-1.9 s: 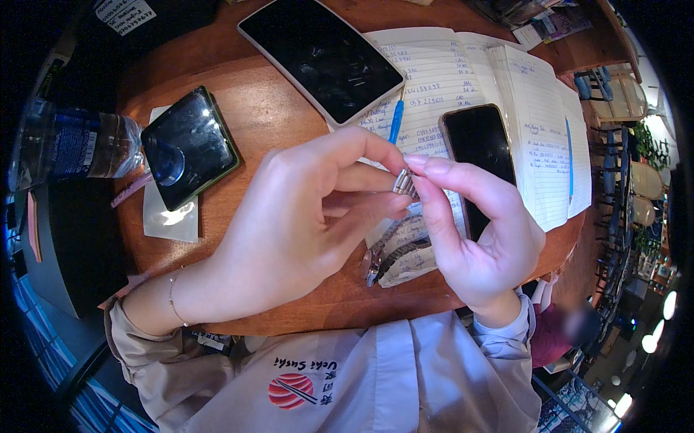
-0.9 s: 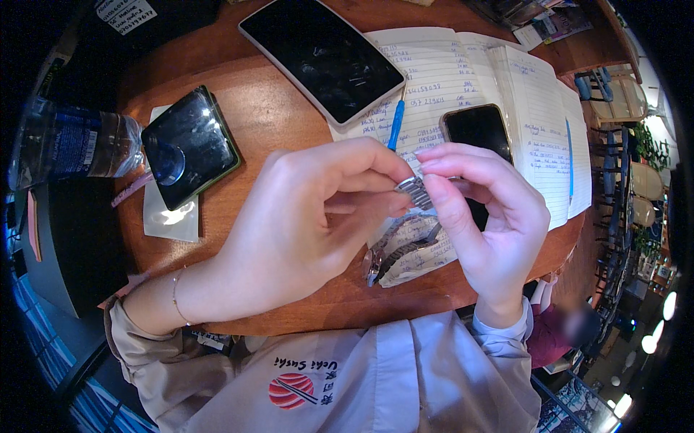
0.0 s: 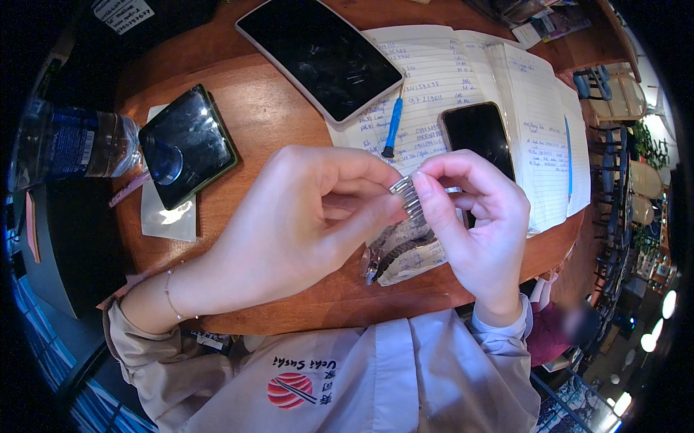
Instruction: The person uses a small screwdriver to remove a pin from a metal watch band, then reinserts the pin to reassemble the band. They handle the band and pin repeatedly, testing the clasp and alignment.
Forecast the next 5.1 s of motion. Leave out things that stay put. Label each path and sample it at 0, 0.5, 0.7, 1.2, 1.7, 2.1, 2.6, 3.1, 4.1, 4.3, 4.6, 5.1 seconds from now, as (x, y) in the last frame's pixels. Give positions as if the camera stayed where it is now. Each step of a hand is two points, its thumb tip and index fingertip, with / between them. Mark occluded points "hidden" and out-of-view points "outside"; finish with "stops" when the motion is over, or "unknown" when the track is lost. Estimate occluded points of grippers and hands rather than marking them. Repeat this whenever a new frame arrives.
short metal watch band segment: (410, 199) (403, 187) (403, 188) (418, 197) (424, 196) (429, 196) (434, 220) (431, 233) (443, 215) (442, 217) (436, 226) (439, 216)
left hand: (395, 208)/(395, 192) (395, 199)/(396, 185) (398, 198)/(396, 183) (395, 201)/(399, 184) (396, 200)/(397, 181) (398, 200)/(404, 182) (400, 221)/(409, 202) (403, 238)/(415, 217) (395, 215)/(404, 205) (396, 220)/(402, 209) (396, 223)/(395, 210) (398, 216)/(398, 208)
right hand: (419, 182)/(423, 177) (421, 191)/(424, 169) (420, 192)/(420, 172) (412, 204)/(416, 180) (412, 206)/(422, 171) (415, 203)/(426, 172) (412, 219)/(427, 199) (412, 232)/(430, 219) (422, 212)/(438, 186) (421, 213)/(436, 195) (417, 223)/(431, 208) (418, 219)/(436, 187)

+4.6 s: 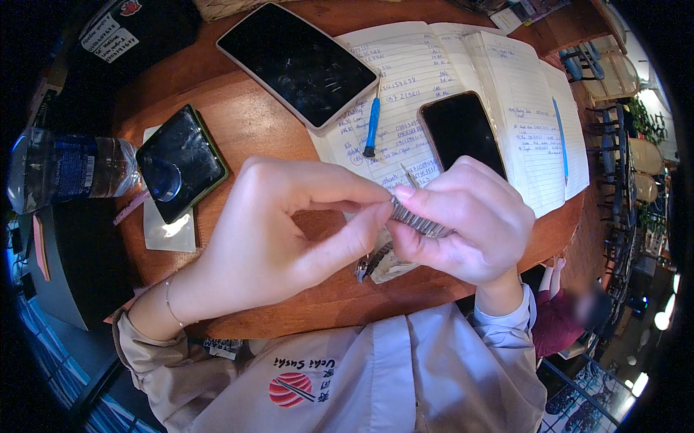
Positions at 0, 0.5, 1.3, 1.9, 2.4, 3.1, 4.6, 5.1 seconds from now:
short metal watch band segment: (415, 219) (416, 209) (403, 175) (406, 193) (398, 182) (397, 182) (397, 194) (397, 198)
left hand: (373, 219)/(374, 207) (374, 212)/(377, 204) (362, 181)/(369, 167) (372, 191)/(380, 172) (375, 197)/(375, 166) (364, 200)/(385, 156) (356, 210)/(370, 173) (351, 201)/(368, 177)
right hand: (399, 218)/(407, 201) (398, 214)/(409, 180) (409, 189)/(423, 161) (408, 203)/(422, 184) (407, 198)/(410, 167) (412, 193)/(418, 167) (413, 210)/(412, 170) (415, 211)/(409, 171)

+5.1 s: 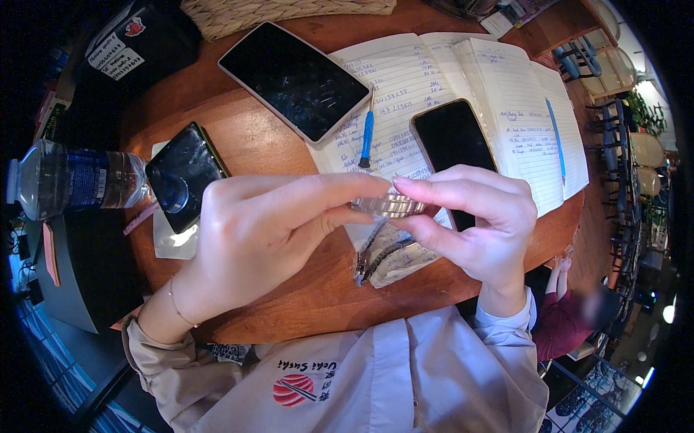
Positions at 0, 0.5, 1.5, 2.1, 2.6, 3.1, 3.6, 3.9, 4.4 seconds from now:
short metal watch band segment: (388, 206) (397, 193) (404, 225) (400, 223) (403, 206) (394, 221) (393, 224) (410, 244) (411, 218)
left hand: (346, 210)/(361, 187) (357, 207)/(365, 187) (376, 231)/(382, 216) (375, 224)/(382, 210) (361, 215)/(376, 199) (355, 226)/(368, 212) (355, 237)/(371, 214) (348, 235)/(371, 214) (359, 224)/(370, 198)
right hand: (407, 217)/(397, 180) (410, 207)/(408, 190) (389, 227)/(388, 199) (389, 222)/(383, 189) (394, 212)/(393, 178) (404, 226)/(399, 201) (409, 238)/(399, 206) (412, 243)/(402, 211) (393, 232)/(390, 207)

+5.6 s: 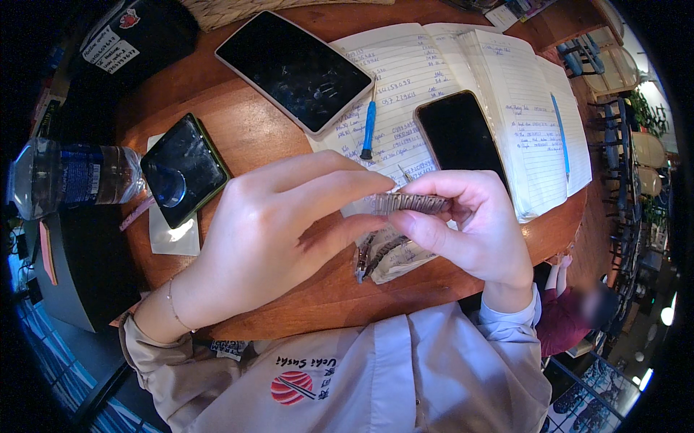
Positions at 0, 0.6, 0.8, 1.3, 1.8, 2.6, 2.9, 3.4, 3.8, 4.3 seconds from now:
short metal watch band segment: (408, 202) (411, 213) (402, 212) (404, 216) (354, 167) (364, 176) stops
wristwatch with metal band: (380, 248) (380, 248) (380, 248) (380, 248) (380, 248) (388, 228) (385, 231) (386, 233) (394, 228) (400, 227)
left hand: (364, 228)/(376, 185) (354, 209)/(363, 192) (350, 208)/(360, 191) (350, 216)/(356, 200) (334, 186)/(325, 175) (374, 238)/(366, 217) (376, 238)/(367, 218) (373, 233)/(378, 204) (366, 239)/(380, 194) (371, 237)/(385, 191)
right hand: (400, 223)/(383, 207) (406, 219)/(392, 189) (409, 219)/(394, 186) (411, 223)/(395, 184) (414, 206)/(414, 183) (424, 226)/(425, 208) (425, 226)/(426, 207) (424, 225)/(420, 208) (416, 234)/(415, 223) (419, 241)/(419, 227)

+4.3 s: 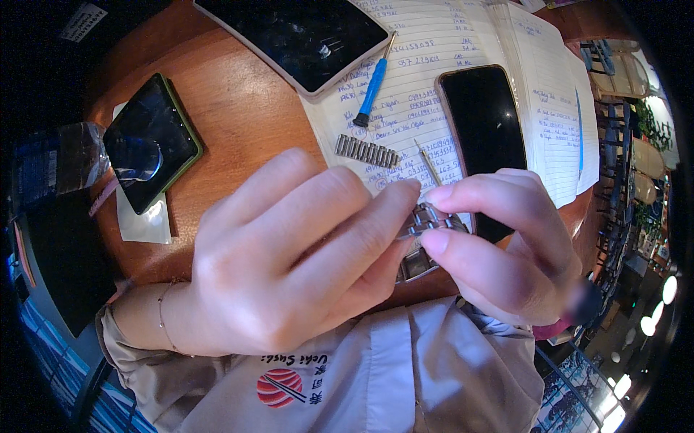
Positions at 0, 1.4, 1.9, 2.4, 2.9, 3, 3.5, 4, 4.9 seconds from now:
wristwatch with metal band: (419, 235) (402, 226) (394, 226) (388, 228) (401, 230) (399, 234) (372, 245) (380, 217) (390, 213)
thin metal pin tool: (428, 165) (428, 165) (428, 165) (428, 165) (428, 165) (428, 165) (428, 165) (428, 165) (449, 154)
left hand: (374, 236)/(398, 179) (346, 239)/(366, 186) (350, 239)/(360, 189) (365, 218)/(377, 178) (378, 225)/(378, 180) (376, 228)/(377, 182) (360, 240)/(367, 203) (359, 220)/(367, 192) (360, 219)/(369, 203)
right hand: (431, 242)/(441, 235) (427, 212)/(433, 221) (431, 201)/(429, 224) (419, 204)/(444, 175) (425, 212)/(448, 182) (426, 214)/(446, 184) (417, 223)/(432, 193) (424, 209)/(426, 196) (445, 172)/(460, 156)

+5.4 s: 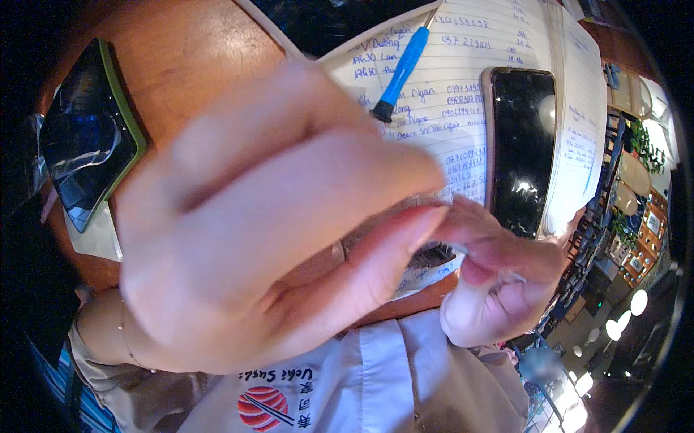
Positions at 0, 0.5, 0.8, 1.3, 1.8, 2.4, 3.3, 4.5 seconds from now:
wristwatch with metal band: (418, 244) hidden hidden hidden hidden hidden (371, 249) (358, 257)
left hand: (381, 214)/(398, 170) (410, 195)/(430, 165) (398, 193)/(420, 165) (401, 204)/(424, 177) (403, 209)/(428, 179) (406, 231)/(437, 195) (370, 238)/(409, 188) (258, 231)/(308, 145)
right hand: (444, 279)/(465, 247) (434, 229)/(457, 200) (455, 229)/(455, 205) (461, 230)/(451, 218) (460, 236)/(443, 217) (444, 239)/(441, 227) (420, 242)/(444, 240) (441, 222)/(460, 209)

